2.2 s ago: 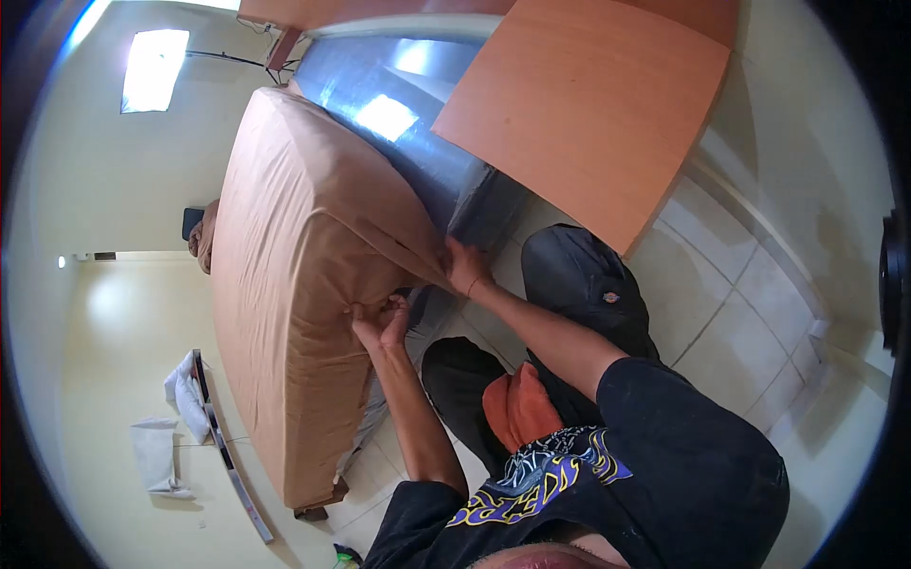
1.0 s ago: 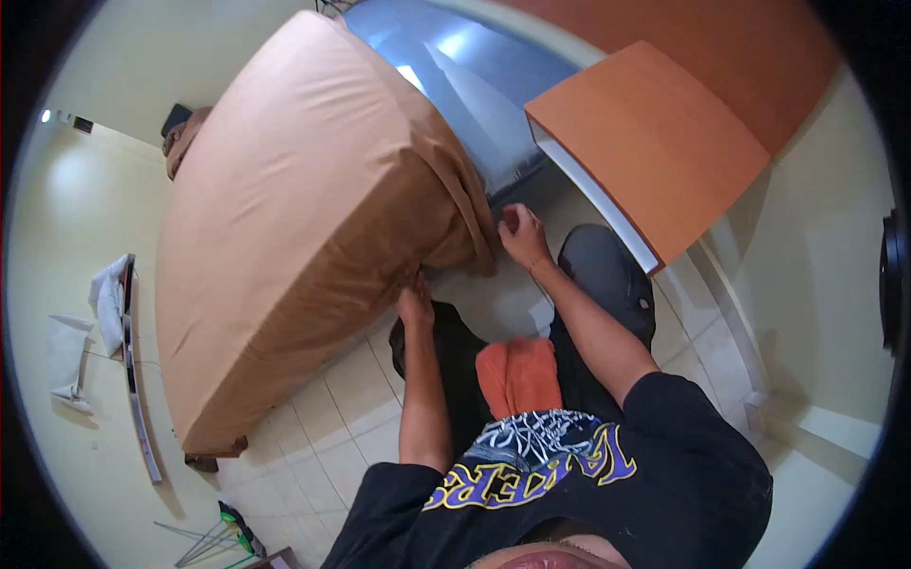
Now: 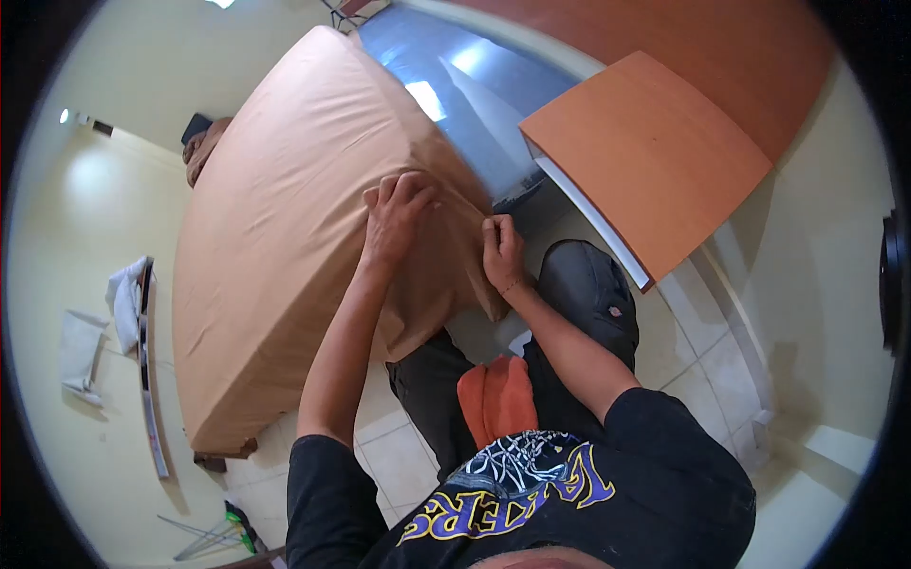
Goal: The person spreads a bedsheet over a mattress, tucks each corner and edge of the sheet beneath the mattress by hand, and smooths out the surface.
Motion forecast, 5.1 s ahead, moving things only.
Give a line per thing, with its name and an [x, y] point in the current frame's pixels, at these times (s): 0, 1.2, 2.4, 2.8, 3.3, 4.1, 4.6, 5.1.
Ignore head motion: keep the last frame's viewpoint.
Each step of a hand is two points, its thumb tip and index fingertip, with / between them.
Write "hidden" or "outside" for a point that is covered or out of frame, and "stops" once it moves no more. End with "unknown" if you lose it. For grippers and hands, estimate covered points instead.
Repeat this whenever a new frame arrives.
tan bedsheet: [292, 235] [311, 190] [291, 178] [304, 195] [308, 169] [299, 179] [307, 177] [310, 171]
left hand: [430, 208]/[436, 194] [443, 185]/[443, 180] [435, 172]/[431, 174] [443, 171]/[439, 171] [433, 170]/[437, 166] [436, 178]/[437, 167] [440, 178]/[440, 174] [445, 167]/[444, 173]
right hand: [489, 220]/[490, 224] [483, 208]/[485, 212] [471, 212]/[478, 206] [484, 228]/[492, 228] [454, 213]/[467, 183] [462, 218]/[477, 209] [458, 229]/[461, 225] [461, 231]/[467, 233]

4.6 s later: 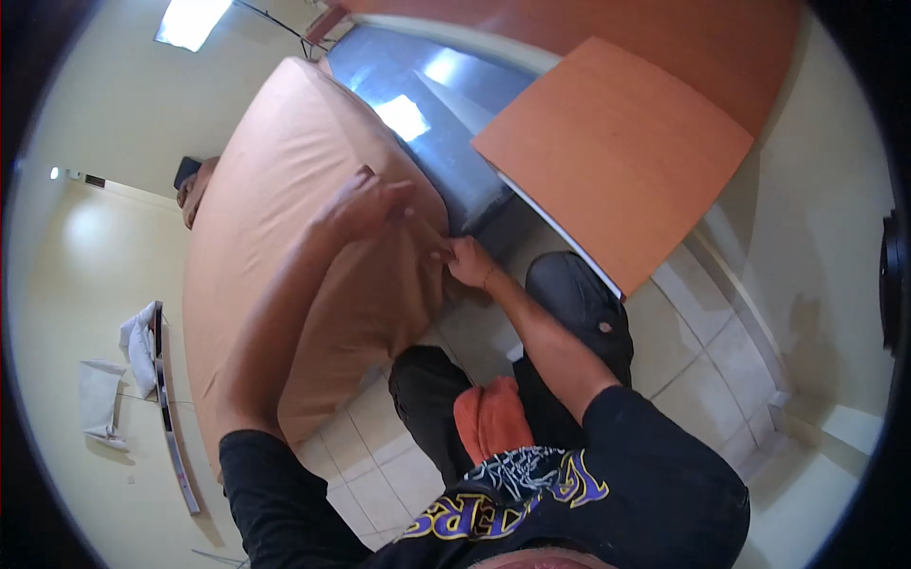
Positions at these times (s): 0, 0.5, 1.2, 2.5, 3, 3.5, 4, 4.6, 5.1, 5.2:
tan bedsheet: [278, 228] [282, 219] [289, 241] [293, 279] [284, 292] [273, 288] [283, 286] [285, 273] [292, 279] [285, 273]
left hand: [403, 211]/[402, 206] [407, 197]/[408, 203] [431, 236]/[426, 218] [431, 288]/[416, 269] [432, 323]/[418, 296] [425, 293]/[413, 279] [430, 310]/[413, 283] [433, 317]/[418, 290] [435, 295]/[416, 272] [434, 297]/[413, 274]
right hand: [435, 254]/[438, 249] [441, 254]/[448, 255] [446, 244]/[464, 253] [450, 285]/[433, 246] [442, 298]/[422, 264] [462, 313]/[437, 279] [433, 296]/[423, 262] [424, 284]/[417, 262] [449, 297]/[424, 265] [443, 297]/[420, 264]

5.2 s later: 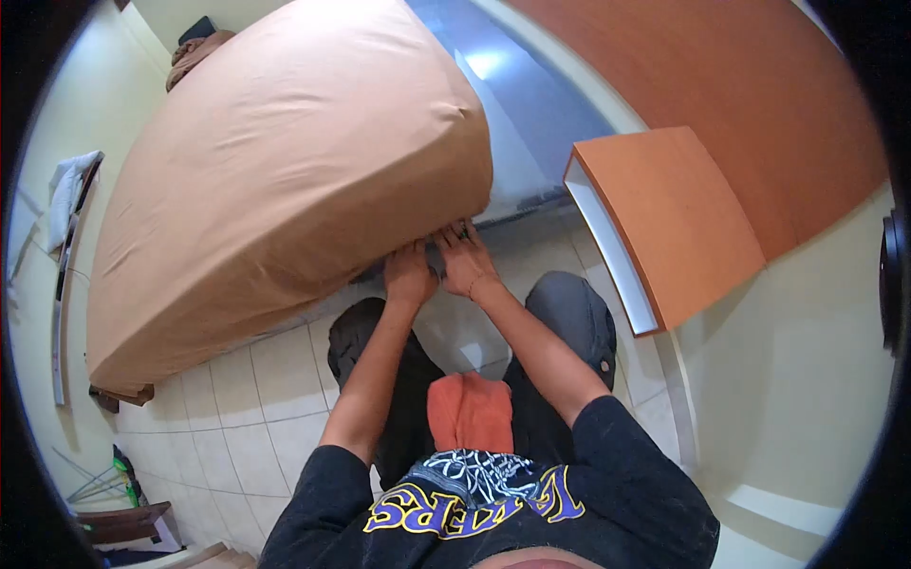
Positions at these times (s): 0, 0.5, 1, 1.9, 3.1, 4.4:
tan bedsheet: [282, 164] [274, 142] [249, 107] [155, 191] [185, 176] [124, 215]
left hand: [427, 264]/[417, 231] [439, 269]/[422, 236] [268, 227]/[254, 211] [157, 270]/[142, 265] [124, 310]/[107, 327] [112, 337]/[109, 326]
right hand: [443, 268]/[436, 225] [440, 262]/[430, 228] [383, 113]/[389, 83] [261, 159]/[266, 129] [159, 262]/[164, 232] [113, 321]/[118, 279]

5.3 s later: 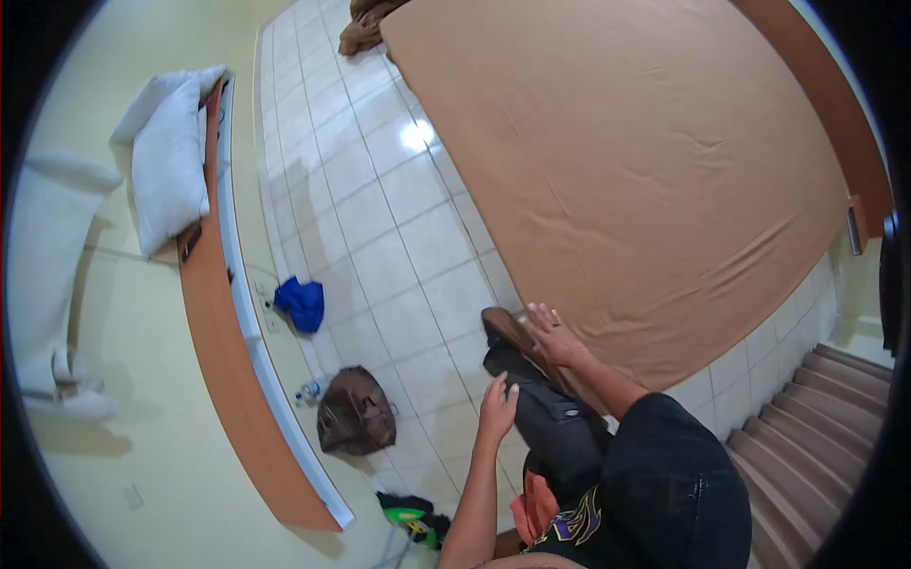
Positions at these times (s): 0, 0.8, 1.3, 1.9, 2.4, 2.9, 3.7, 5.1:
tan bedsheet: [633, 164] [580, 70] [505, 42] [526, 26] outside outside outside outside
left hand: [515, 387]/[504, 373] [445, 253]/[446, 250] [345, 198]/[347, 200] [358, 104]/[361, 108] [394, 21]/[392, 13] [354, 17]/[352, 20] outside outside
right hand: [532, 353]/[523, 319] [487, 191]/[491, 163] [441, 108]/[461, 96] [488, 73]/[512, 75] [397, 29]/[411, 22] [412, 9]/[430, 7] outside outside

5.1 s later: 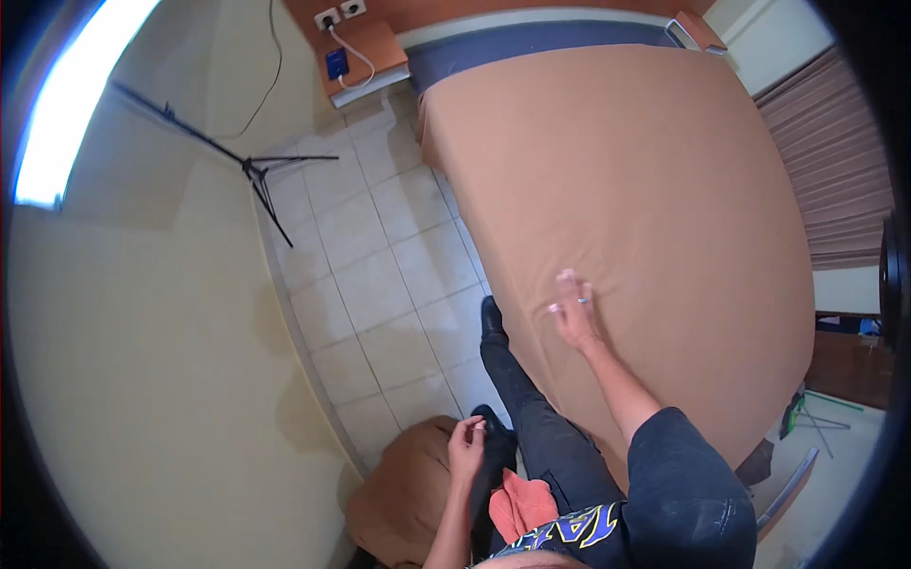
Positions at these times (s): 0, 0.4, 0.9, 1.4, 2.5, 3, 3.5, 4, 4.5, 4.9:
tan bedsheet: [648, 228] [627, 164] [613, 144] [571, 89] [577, 106] [575, 100] [583, 107] [565, 84] [581, 98] [609, 138]
left hand: [480, 425]/[481, 420] [508, 282]/[505, 283] [449, 256]/[449, 258] [384, 180]/[385, 183] [437, 139]/[430, 147] [432, 111]/[433, 117] [425, 188]/[419, 198] [439, 123]/[436, 113] [439, 151]/[437, 145] [428, 175]/[420, 169]
right hand: [552, 307]/[564, 275] [522, 185]/[541, 169] [550, 149]/[574, 142] [448, 94]/[460, 80] [446, 83]/[452, 88] [439, 115]/[449, 120] [445, 99]/[452, 107] [443, 98]/[451, 105] [443, 106]/[450, 112] [456, 74]/[460, 73]

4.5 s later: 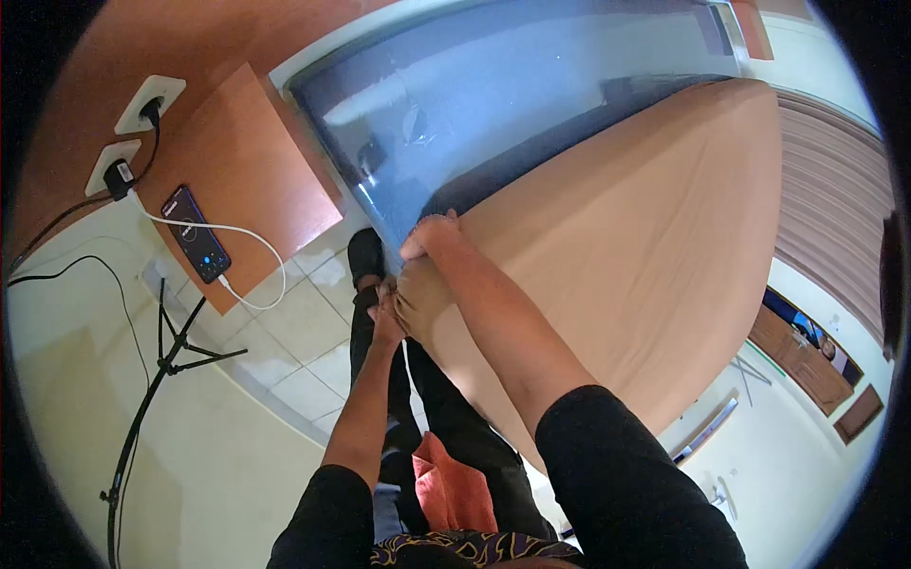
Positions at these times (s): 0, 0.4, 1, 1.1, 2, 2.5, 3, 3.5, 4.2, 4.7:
tan bedsheet: [633, 263] [638, 281] [614, 322] [616, 329] [577, 361] [525, 355] [514, 382] [506, 415] [510, 418] [499, 412]
left hand: [416, 308]/[406, 286] [400, 313]/[382, 294] [391, 280]/[411, 271] [392, 276]/[395, 272] [379, 307]/[382, 305] [394, 325]/[385, 322] [404, 324]/[388, 293] [391, 300]/[378, 281] [400, 320]/[389, 315] [383, 329]/[386, 314]
right hand: [412, 253]/[417, 230] [448, 254]/[451, 227] [460, 314]/[478, 271] [458, 312]/[477, 270] [458, 305]/[477, 267] [459, 305]/[471, 271] [461, 311]/[471, 286] [423, 349]/[424, 334] [402, 329]/[405, 324] [397, 336]/[397, 326]

